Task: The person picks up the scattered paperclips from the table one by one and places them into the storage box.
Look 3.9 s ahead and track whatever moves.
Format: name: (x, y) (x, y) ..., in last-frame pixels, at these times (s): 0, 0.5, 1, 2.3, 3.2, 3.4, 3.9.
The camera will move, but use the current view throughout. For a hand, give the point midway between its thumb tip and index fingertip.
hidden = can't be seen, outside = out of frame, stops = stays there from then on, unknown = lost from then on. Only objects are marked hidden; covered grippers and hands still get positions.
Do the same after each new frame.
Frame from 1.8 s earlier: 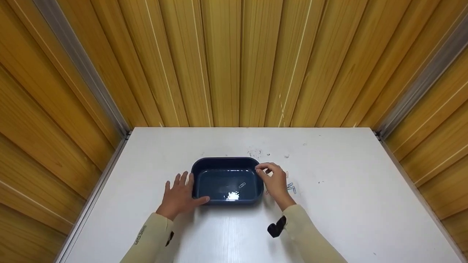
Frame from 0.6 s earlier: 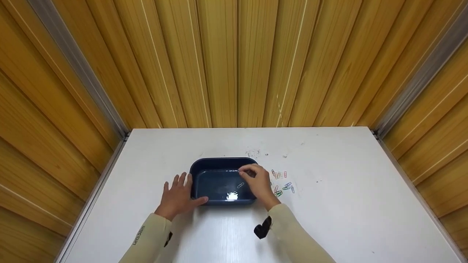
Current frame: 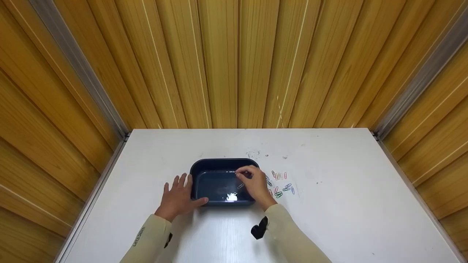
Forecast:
pale paperclip: (236, 174) (238, 174) (232, 188) stops
right hand: (240, 175) (241, 174) (250, 170) (271, 173) (281, 180) stops

